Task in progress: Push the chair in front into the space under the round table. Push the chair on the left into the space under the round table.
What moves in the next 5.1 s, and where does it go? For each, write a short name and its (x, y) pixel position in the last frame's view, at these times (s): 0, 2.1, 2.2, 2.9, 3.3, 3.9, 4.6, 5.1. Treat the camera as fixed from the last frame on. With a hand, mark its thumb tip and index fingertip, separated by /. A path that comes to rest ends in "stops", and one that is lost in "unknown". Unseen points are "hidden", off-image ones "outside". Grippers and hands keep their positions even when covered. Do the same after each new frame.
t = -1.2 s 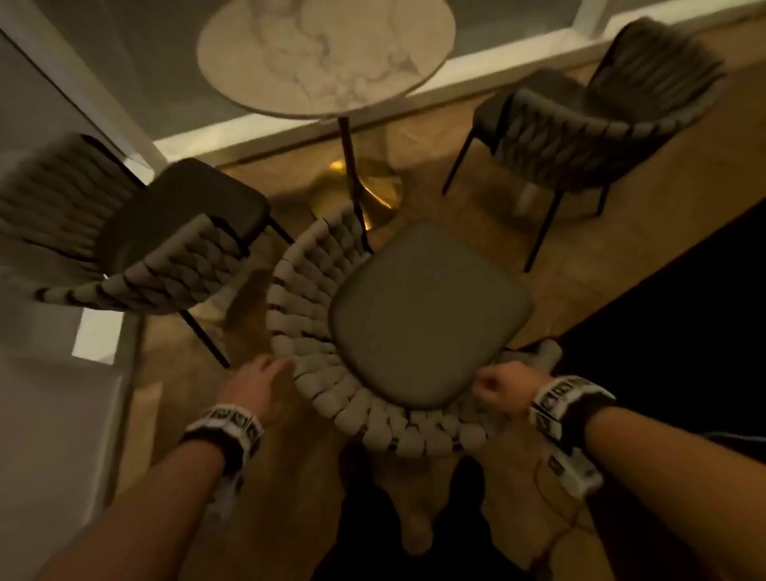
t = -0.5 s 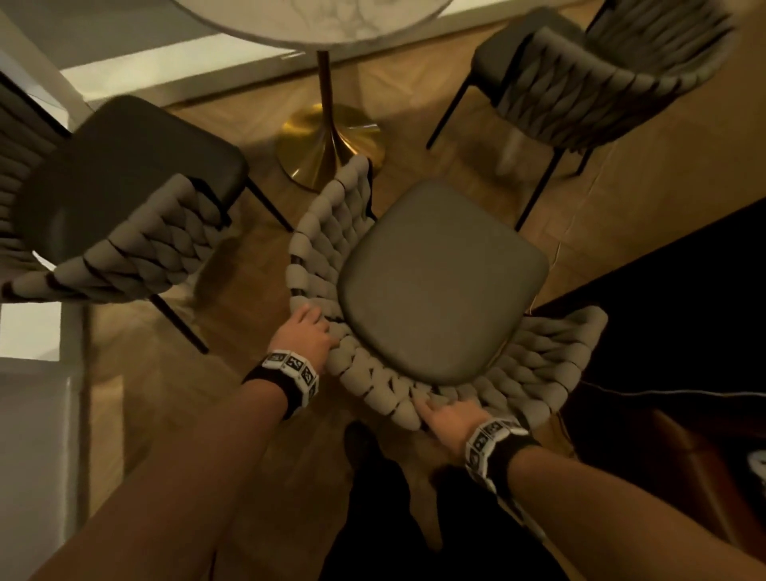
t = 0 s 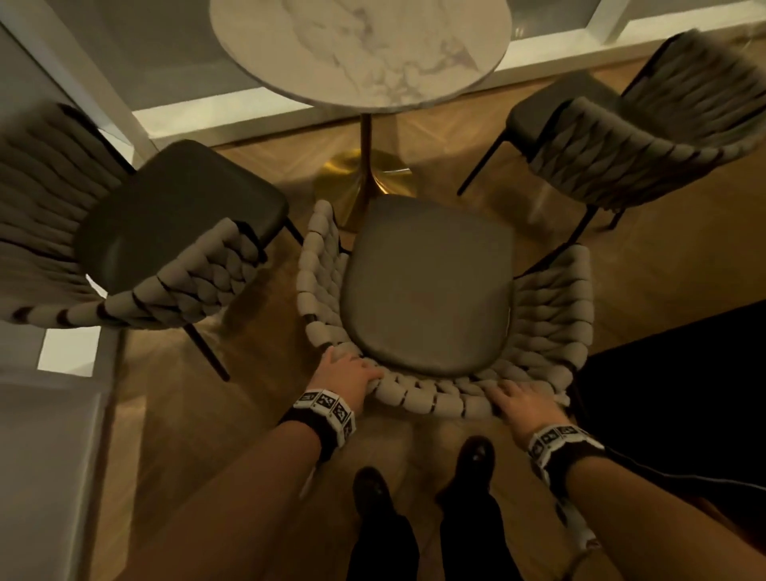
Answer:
gray woven-back chair: (433, 305) (416, 235) (412, 224) stops
gray woven-back chair: (144, 234) (144, 234) (144, 234) (144, 234) (144, 234) (149, 237) (170, 203) (189, 179)
left hand: (360, 391)/(385, 370) (389, 300)/(381, 278) (372, 323)/(366, 302) unknown
right hand: (509, 417)/(484, 382) (533, 260)/(520, 251) (534, 275)/(523, 263) unknown

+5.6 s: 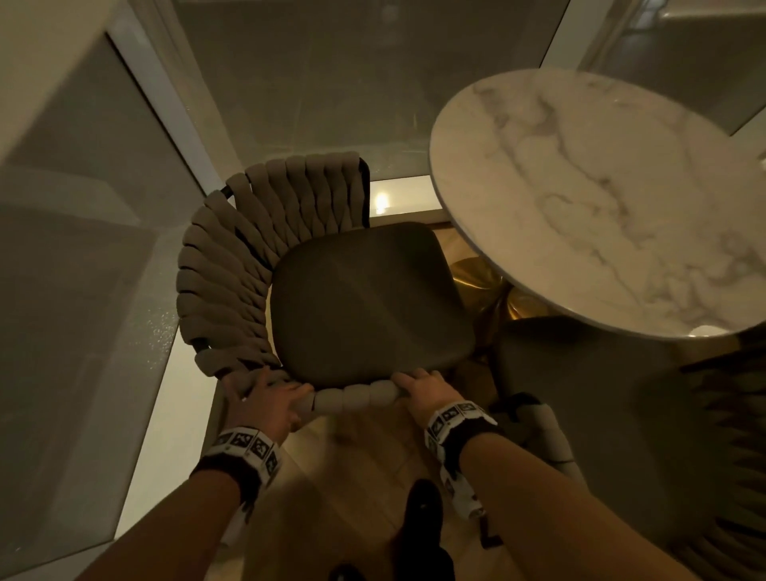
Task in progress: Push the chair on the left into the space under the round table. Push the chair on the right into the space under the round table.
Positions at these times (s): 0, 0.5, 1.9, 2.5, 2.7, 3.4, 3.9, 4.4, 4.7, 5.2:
left hand: (291, 411)/(309, 377) (292, 392)/(328, 356) unknown
right hand: (400, 398)/(391, 376) (414, 377)/(407, 361) unknown

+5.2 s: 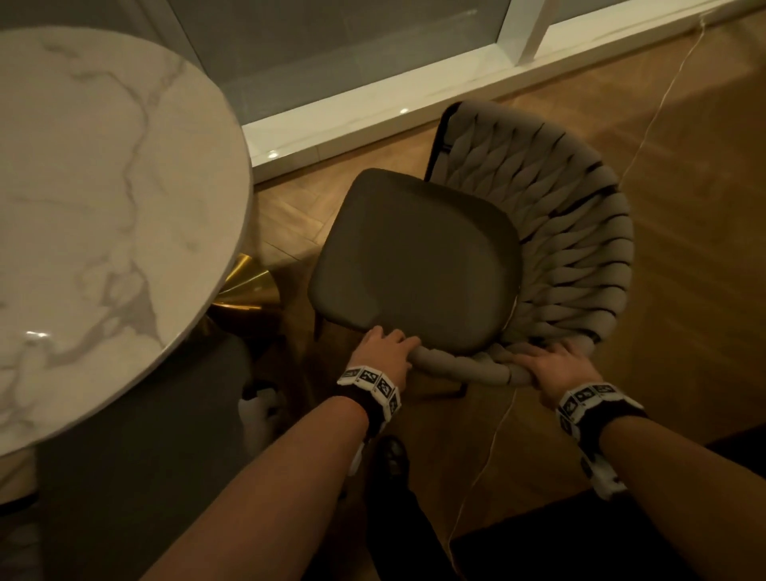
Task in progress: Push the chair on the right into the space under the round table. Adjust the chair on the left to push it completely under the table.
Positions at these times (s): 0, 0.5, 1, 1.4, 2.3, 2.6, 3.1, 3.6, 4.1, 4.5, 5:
gray woven-back chair: (138, 455) (138, 455) (138, 455) (138, 455) (138, 455) (138, 455) (138, 455) (138, 455) (138, 455) (106, 573) (123, 554)
gray woven-back chair: (461, 254) (399, 225) (383, 213) (358, 199) (352, 186) (356, 186) (346, 184) (341, 197) (355, 189) stops
left hand: (407, 363)/(415, 338) (395, 336)/(400, 311) (383, 313)/(375, 300) (358, 290)/(352, 279) (336, 272)/(339, 272) (385, 257)/(382, 227) (371, 255)/(379, 233) (360, 273)/(365, 250) (230, 351)/(242, 341) outside outside
right hand: (534, 382)/(497, 351) (506, 289)/(487, 277) (466, 295)/(438, 270) (437, 265)/(411, 248) (437, 230)/(430, 230) (455, 181)/(479, 170) (434, 179)/(448, 172) (429, 194)/(448, 198) (343, 218)/(355, 227) (211, 423)/(227, 393) (227, 435)/(252, 386)

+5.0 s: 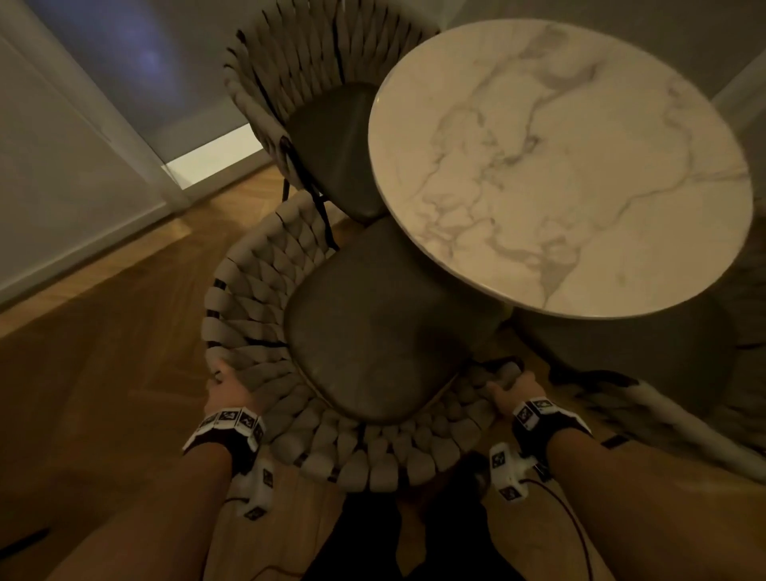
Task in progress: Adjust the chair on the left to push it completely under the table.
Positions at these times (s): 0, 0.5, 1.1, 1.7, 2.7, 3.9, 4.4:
gray woven-back chair: (365, 347) (382, 328) (384, 323) (375, 322) (376, 290) stops
gray woven-back chair: (317, 114) (317, 114) (317, 114) (317, 114) (317, 114) (317, 114) (319, 67)
gray woven-back chair: (676, 359) (676, 359) (702, 351) (697, 349) hidden hidden hidden
left hand: (265, 389)/(215, 361) (308, 362)/(282, 340) (490, 456)/(469, 413) (472, 448)/(469, 421) unknown
right hand: (489, 385)/(524, 380) (563, 373)/(578, 364) (713, 451)/(715, 431) (694, 448)/(699, 443) unknown

